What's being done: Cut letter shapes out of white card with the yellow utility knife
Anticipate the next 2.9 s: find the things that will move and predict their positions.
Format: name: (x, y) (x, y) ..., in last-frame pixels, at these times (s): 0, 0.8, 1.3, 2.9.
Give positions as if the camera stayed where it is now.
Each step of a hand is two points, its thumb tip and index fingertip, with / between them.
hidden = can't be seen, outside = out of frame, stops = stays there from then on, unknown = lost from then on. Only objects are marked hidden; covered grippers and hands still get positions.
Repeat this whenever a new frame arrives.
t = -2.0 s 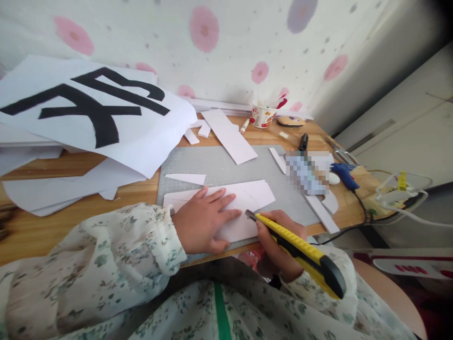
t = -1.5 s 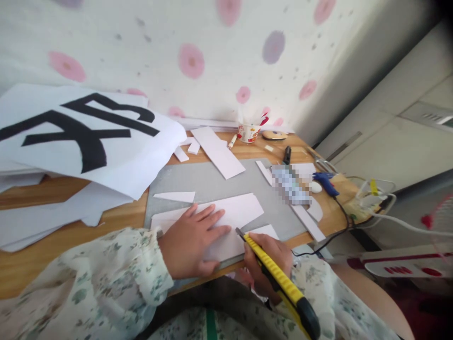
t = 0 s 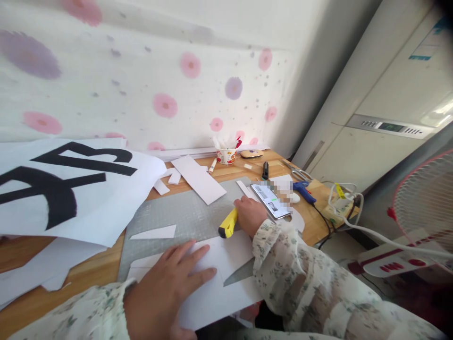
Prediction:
notched white card with pencil outline: (209, 279) (215, 304) (211, 226) (203, 246)
left hand: outside/(215, 275) outside/(218, 297) (144, 208)/(126, 183) (200, 255)/(201, 249)
right hand: (240, 209)/(237, 210) (233, 255)/(233, 250) (241, 232)/(248, 231) (205, 242)/(218, 210)

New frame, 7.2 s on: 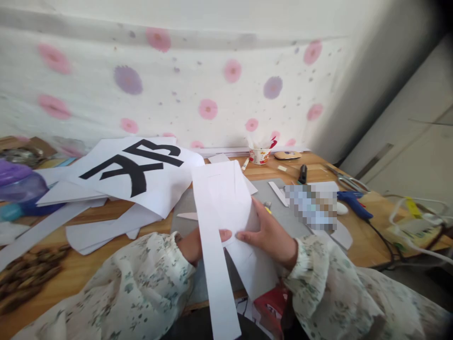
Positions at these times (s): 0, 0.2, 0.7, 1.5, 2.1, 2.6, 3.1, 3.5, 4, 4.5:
left hand: (234, 234)/(233, 240) (229, 225)/(228, 235) (227, 227)/(237, 224) (230, 226)/(225, 239) (225, 240)/(226, 241) (221, 232)/(226, 207) (215, 218)/(218, 202) (215, 214)/(218, 203) (221, 214)/(221, 206) (220, 213)/(221, 209)
right hand: (235, 235)/(241, 195) (237, 231)/(236, 202) (235, 234)/(232, 206) (239, 241)/(231, 221) (236, 241)/(231, 221) (242, 247)/(234, 225) (240, 247)/(232, 227) (238, 246)/(229, 229) (263, 209)/(259, 209) (306, 203)/(298, 203)

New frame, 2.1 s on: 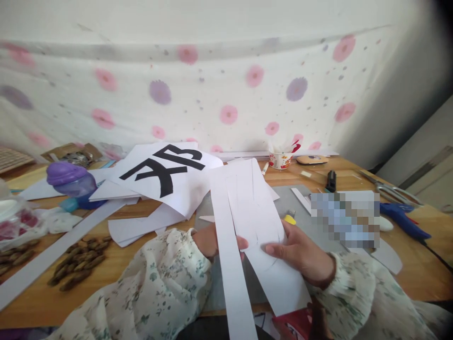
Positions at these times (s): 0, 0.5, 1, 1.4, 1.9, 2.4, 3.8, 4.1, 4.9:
yellow utility knife: (290, 221) (290, 221) (290, 221) (290, 221) (290, 221) (290, 221) (290, 221) (290, 221) (351, 206)
notched white card with pencil outline: (253, 241) (252, 243) (250, 240) (243, 239) (246, 244) (245, 241) (259, 259) (246, 264) (219, 250)
left hand: (252, 246)/(251, 246) (248, 237)/(251, 212) (242, 222)/(243, 206) (241, 218)/(242, 207) (246, 219)/(244, 210) (245, 217)/(244, 213) unknown
right hand: (264, 248)/(255, 227) (270, 256)/(259, 231) (268, 255)/(257, 232) (266, 254)/(254, 235) (289, 217)/(284, 216) (339, 213)/(328, 212) (277, 236)/(271, 216) (287, 246)/(267, 233) (321, 208)/(327, 196)

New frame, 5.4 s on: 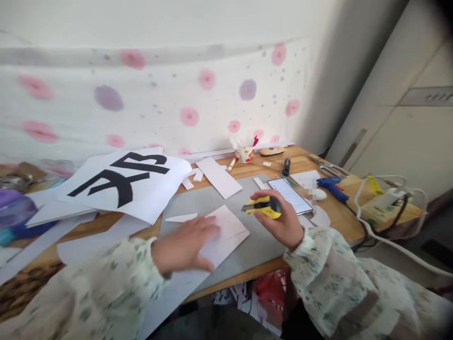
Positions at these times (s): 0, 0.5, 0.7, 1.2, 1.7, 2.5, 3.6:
yellow utility knife: (263, 206) (240, 216) (242, 215) (243, 213) (236, 219) (240, 231) (247, 244)
notched white card with pencil outline: (198, 253) (196, 247) (195, 247) (198, 238) stops
left hand: (215, 266)/(221, 228) (202, 292)/(212, 248) (184, 285)/(206, 254) (213, 273)/(226, 249) (221, 256)/(230, 245) (222, 251)/(229, 242) (221, 250)/(227, 246)
right hand: (255, 211)/(255, 196) (234, 223)/(232, 206) (236, 223)/(236, 206) (238, 220)/(237, 206) (234, 226)/(229, 209) (225, 224)/(223, 218) (231, 236)/(228, 232)

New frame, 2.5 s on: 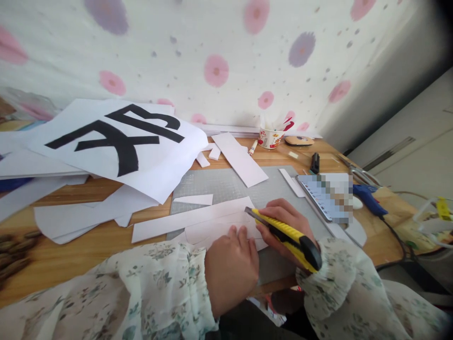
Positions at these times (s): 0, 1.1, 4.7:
yellow utility knife: (285, 237) (291, 254) (283, 229)
right hand: (260, 222)/(259, 214) (268, 239)/(264, 233) (347, 197)/(335, 198)

